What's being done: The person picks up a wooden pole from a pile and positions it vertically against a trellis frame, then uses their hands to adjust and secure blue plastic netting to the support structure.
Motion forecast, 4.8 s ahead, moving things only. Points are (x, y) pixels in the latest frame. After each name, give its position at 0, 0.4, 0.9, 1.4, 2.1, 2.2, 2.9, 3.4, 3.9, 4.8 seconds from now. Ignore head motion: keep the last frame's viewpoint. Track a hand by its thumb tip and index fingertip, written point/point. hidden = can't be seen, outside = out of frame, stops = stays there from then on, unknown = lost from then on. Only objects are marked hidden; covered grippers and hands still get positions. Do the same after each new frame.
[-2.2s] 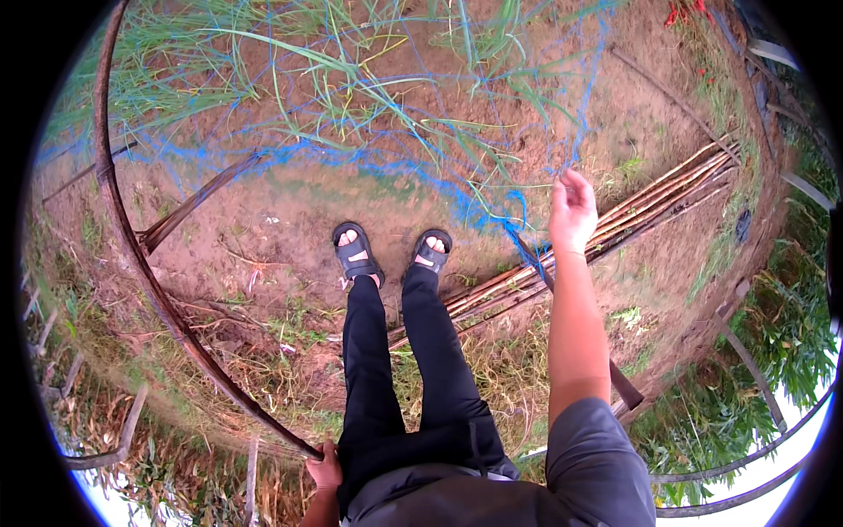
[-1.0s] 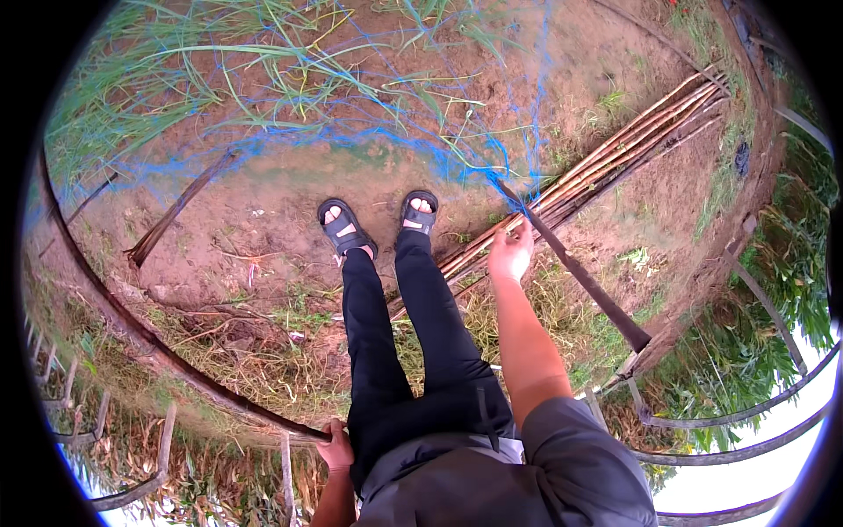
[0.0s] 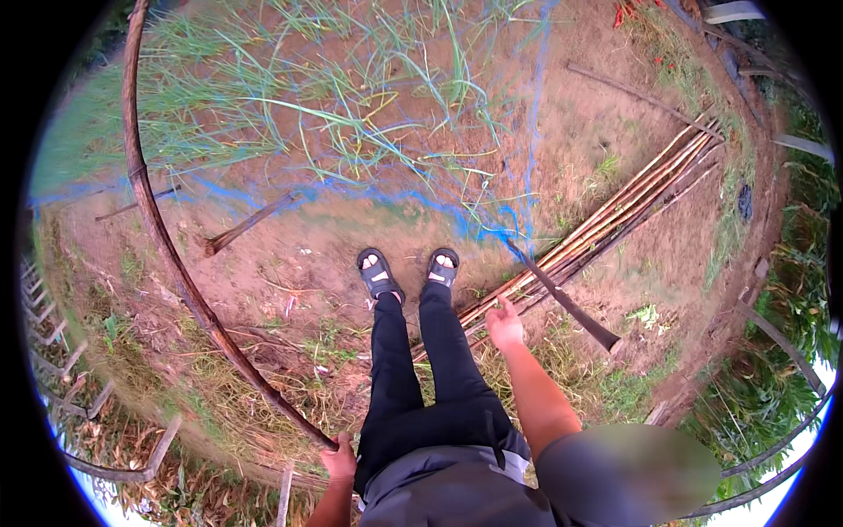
long brown wooden pole: (165, 248) (130, 319) (171, 313) (176, 290) (173, 291) (178, 302) (162, 315) (149, 331) (156, 321) (177, 339)
left hand: (343, 434)/(350, 440) (326, 438)/(336, 445) (285, 416)/(293, 426) (274, 416)/(282, 423) (270, 421)/(276, 429) (269, 423)/(276, 431) (271, 426)/(278, 436) (267, 440)/(276, 447) (250, 431)/(257, 438) (246, 422)/(249, 434)
right hand: (488, 314)/(496, 296) (503, 336)/(502, 333) (464, 332)/(460, 325) (414, 361)/(418, 350) (397, 398)/(400, 392) (380, 427)/(377, 423) (293, 343)/(299, 332) (258, 263)/(250, 228) (278, 223)/(278, 222) (206, 168)/(215, 165)

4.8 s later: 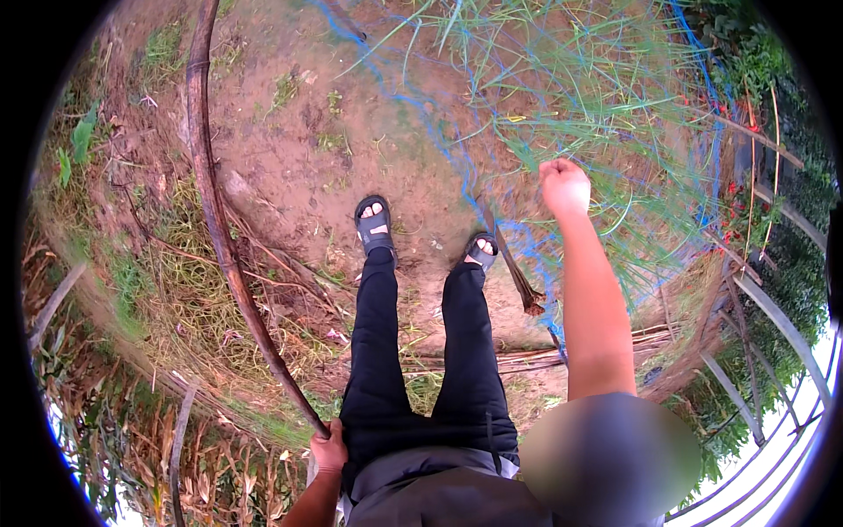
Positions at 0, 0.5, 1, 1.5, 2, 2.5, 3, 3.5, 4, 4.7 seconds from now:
long brown wooden pole: (219, 237) (232, 229) (242, 231) (225, 262) (276, 233) (249, 210) (207, 181) (203, 87) (293, 38) (247, 32)
left hand: (336, 419)/(340, 435) (325, 413)/(329, 429) (338, 415)/(338, 433) (360, 422)/(363, 441) (354, 420)/(358, 438) (340, 411)/(342, 430) (316, 402)/(319, 420) (288, 384)/(291, 402) (275, 371)/(272, 392) (263, 373)/(259, 395)
right hand: (545, 165)/(546, 168) (559, 115)/(551, 107) (522, 123)/(524, 121) (528, 174)/(540, 166) (502, 132)/(509, 139) (551, 160)/(552, 163) (577, 287)/(571, 287) (512, 269)/(501, 267) (486, 255)/(483, 252) (610, 244)/(602, 248)

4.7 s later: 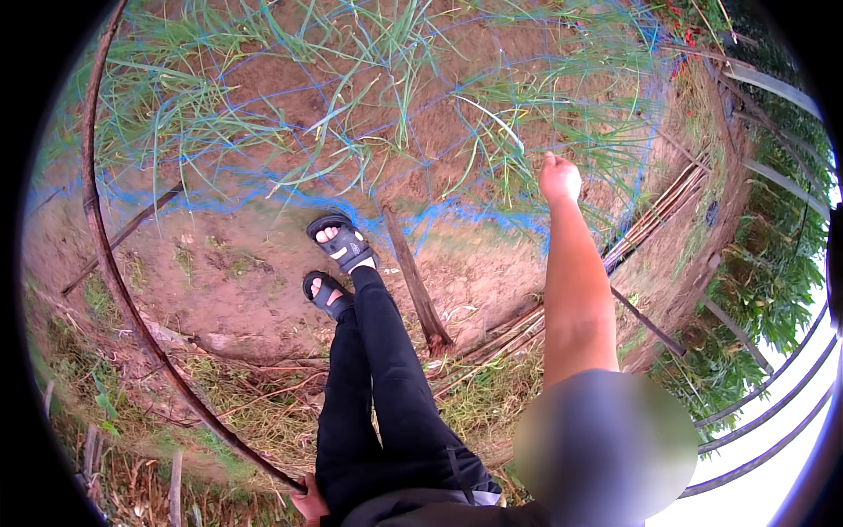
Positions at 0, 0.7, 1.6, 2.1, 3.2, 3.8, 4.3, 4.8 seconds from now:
long brown wooden pole: (116, 283) (134, 275) (137, 298) (128, 304) (143, 293) (141, 294) (136, 279) (111, 267)
right hand: (550, 152)/(548, 161) (518, 159)/(526, 159) (562, 184)/(564, 187) (617, 196)/(618, 200) (535, 208)/(531, 200) (484, 229)/(482, 219) (490, 257)/(482, 248) (473, 279)/(473, 267)

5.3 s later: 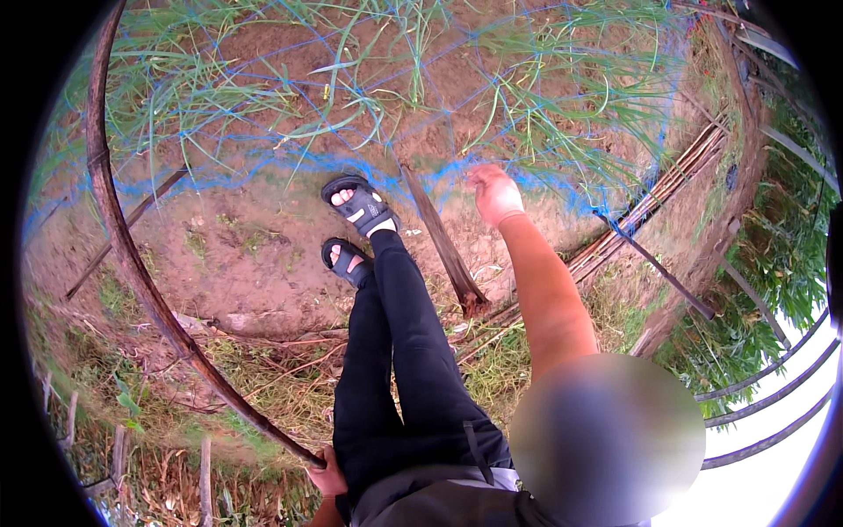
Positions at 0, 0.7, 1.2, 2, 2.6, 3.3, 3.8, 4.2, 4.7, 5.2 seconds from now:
long brown wooden pole: (132, 266) (142, 272) (133, 283) (143, 242) (110, 230) hidden hidden (166, 518) (200, 494) (122, 459)
left hand: (327, 447)/(331, 464) (326, 449)/(330, 464) (330, 449)/(334, 464) (331, 442)/(336, 459) (308, 441)/(318, 448) outside outside (360, 523)/(370, 522) (346, 516)/(353, 514) (267, 503)/(274, 503)
right hand: (475, 187)/(469, 182) (474, 133)/(486, 128) (501, 202)/(506, 198) (506, 275)/(524, 253) (492, 385)/(494, 378) (539, 390)/(535, 374) (571, 369)/(569, 353) (558, 358)/(555, 348) (597, 336)/(595, 322) (432, 411)/(429, 393)

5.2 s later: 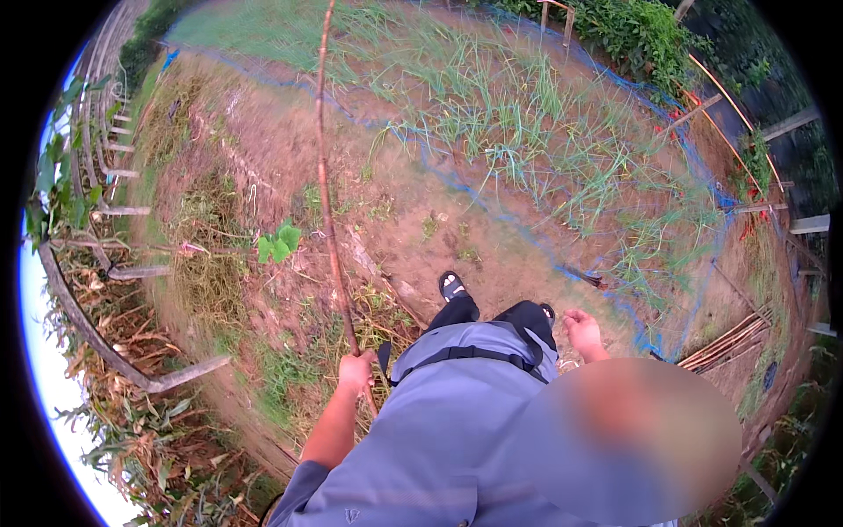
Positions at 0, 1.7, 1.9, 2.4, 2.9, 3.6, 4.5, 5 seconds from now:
long brown wooden pole: (327, 211) (343, 139) (323, 115) (346, 105) (355, 105) (361, 83) (356, 92) (336, 115)
left hand: (372, 352)/(373, 359) (326, 253)/(323, 259) (324, 239)/(322, 246) (322, 226)/(320, 234) (324, 219)/(320, 229) (325, 206)/(320, 216) (325, 212)/(322, 221) (328, 230)/(326, 240)
right hand: (566, 318)/(565, 315) (510, 166)/(515, 168) (504, 157)/(506, 161) (515, 130)/(517, 137) (485, 199)/(486, 196) (460, 191)/(461, 192) (437, 213)/(452, 204) (479, 121)/(480, 119)

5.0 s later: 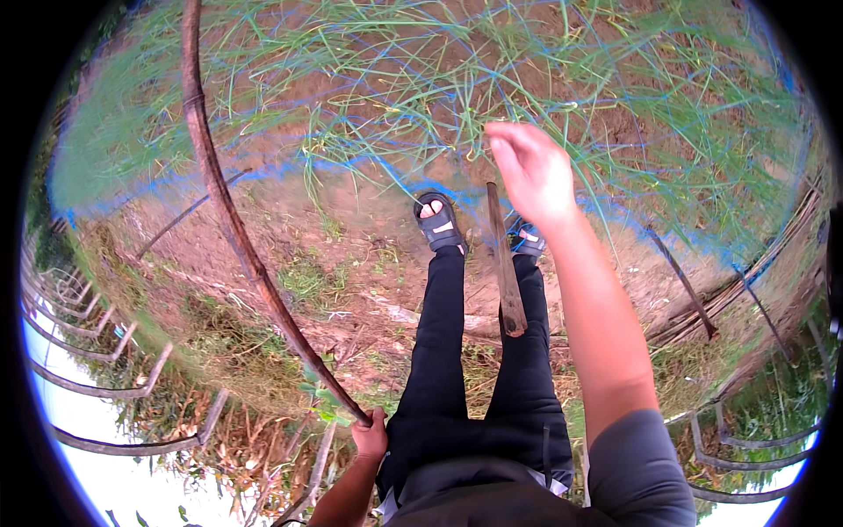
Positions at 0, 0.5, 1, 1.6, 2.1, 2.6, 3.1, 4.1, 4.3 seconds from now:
long brown wooden pole: (233, 231) (207, 261) (189, 247) (238, 212) (167, 229) (178, 231) (186, 262) (141, 237) (143, 250)
left hand: (378, 410)/(385, 419) (392, 417)/(400, 426) (380, 409)/(388, 418) (371, 406)/(377, 417) (380, 405)/(384, 414) (384, 405)/(388, 413) (389, 405)/(394, 413) (342, 384)/(349, 394) (349, 384)/(356, 394)
right hand: (504, 147)/(500, 133) (492, 119)/(491, 107) (566, 162)/(571, 155) (586, 260)/(598, 258) (574, 276)/(583, 268) (561, 278)/(570, 270) (571, 271)/(571, 258) (574, 327)/(570, 312) (572, 330)/(569, 316)

